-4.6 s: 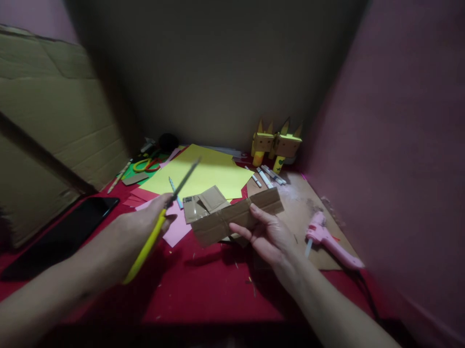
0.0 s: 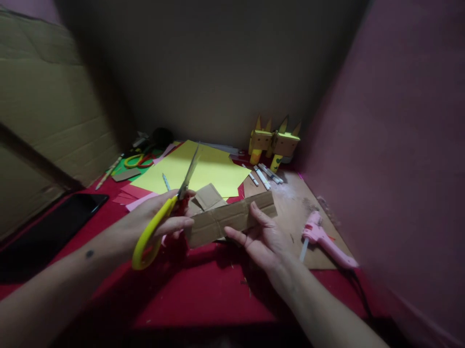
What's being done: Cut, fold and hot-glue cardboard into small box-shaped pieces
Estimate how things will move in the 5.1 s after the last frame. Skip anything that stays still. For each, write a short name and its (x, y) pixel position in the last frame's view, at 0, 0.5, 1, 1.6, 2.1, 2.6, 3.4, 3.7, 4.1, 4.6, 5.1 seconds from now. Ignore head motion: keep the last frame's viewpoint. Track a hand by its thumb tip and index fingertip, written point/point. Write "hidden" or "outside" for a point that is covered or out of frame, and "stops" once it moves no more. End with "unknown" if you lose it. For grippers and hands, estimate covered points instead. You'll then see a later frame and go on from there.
scissors with red and yellow handles: (177, 200) (178, 193) (173, 200) (166, 208) stops
creased brown cardboard strip: (231, 218) (231, 217) (232, 215) (231, 205) (223, 229) (233, 209) (218, 211) (220, 204) (257, 184) (267, 186) (242, 204)
second creased brown cardboard strip: (211, 199) (211, 199) (211, 199) (211, 199) (211, 199) (211, 199) (216, 210) (218, 215) (220, 219) (225, 202) (231, 190)
left hand: (195, 220)/(196, 204) (195, 210)/(193, 190) unknown
right hand: (249, 205)/(249, 203) (247, 208)/(250, 204) (244, 212)/(252, 211) (246, 209)/(254, 208) (253, 203)/(228, 208) (246, 194)/(216, 210) (224, 239)/(227, 233) (229, 222)/(233, 215) (263, 192)/(259, 189) (278, 189)/(270, 193) (249, 218)/(250, 186)

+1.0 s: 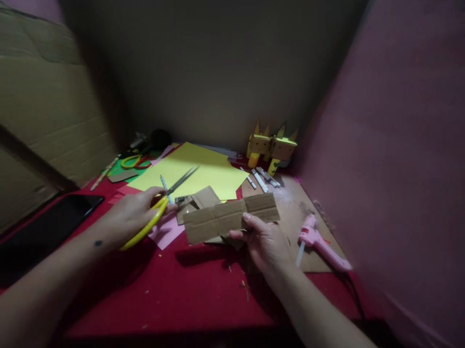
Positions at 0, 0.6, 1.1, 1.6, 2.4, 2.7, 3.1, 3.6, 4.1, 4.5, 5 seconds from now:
scissors with red and yellow handles: (170, 202) (163, 210) stops
creased brown cardboard strip: (231, 217) (230, 207) (222, 231) (232, 211) (217, 213) (220, 206) (256, 187) (266, 189) (241, 207) (242, 204) (237, 224)
second creased brown cardboard strip: (209, 199) (209, 199) (209, 199) (209, 199) (214, 212) (216, 217) (219, 221) (224, 205) (231, 192) (239, 207) (234, 225)
right hand: (243, 214)/(251, 214) (245, 211)/(252, 211) (252, 206)/(227, 211) (245, 196)/(215, 212) (223, 241)/(226, 236) (228, 225)/(233, 217) (262, 195)/(258, 192) (276, 192)/(269, 196) (248, 220)/(249, 189) (255, 200)/(244, 198) (236, 214)/(220, 217)

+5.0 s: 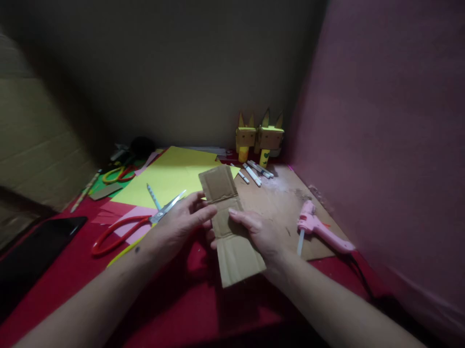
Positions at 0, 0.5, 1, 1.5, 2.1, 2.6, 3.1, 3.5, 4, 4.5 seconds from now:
creased brown cardboard strip: (229, 224) (202, 226) (207, 228) (208, 227) (197, 233) (214, 229) (226, 216) (227, 216) (222, 212) (223, 210)
second creased brown cardboard strip: (225, 226) (198, 229) (203, 230) (204, 230) (192, 235) (196, 220) (206, 222) (211, 220) (206, 213) (208, 213)
left hand: (220, 208)/(220, 205) (207, 200)/(209, 181) (209, 200)/(213, 191) (203, 191)/(212, 192) (198, 193)/(207, 193) (207, 196)/(225, 200) (211, 205)/(219, 200) (218, 210)/(224, 204) (215, 210)/(222, 203) (217, 205)/(222, 211)
right hand: (226, 213)/(209, 220) (222, 213)/(188, 242) (217, 234)/(192, 248) (214, 227)/(196, 247) (195, 260)/(192, 257) (209, 232)/(207, 224) (221, 217)/(216, 213) (218, 220)/(216, 207) (213, 222)/(210, 200) (218, 218)/(216, 196)

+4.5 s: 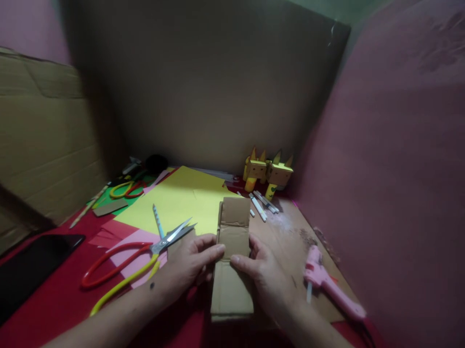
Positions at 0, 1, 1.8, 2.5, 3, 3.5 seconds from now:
second creased brown cardboard strip: (219, 253) (222, 249) (232, 251) stops
left hand: (229, 245)/(231, 249) (232, 258)/(240, 255) (231, 257)/(237, 241) (235, 257)/(239, 235) (235, 257)/(238, 249) (236, 258)/(236, 256)

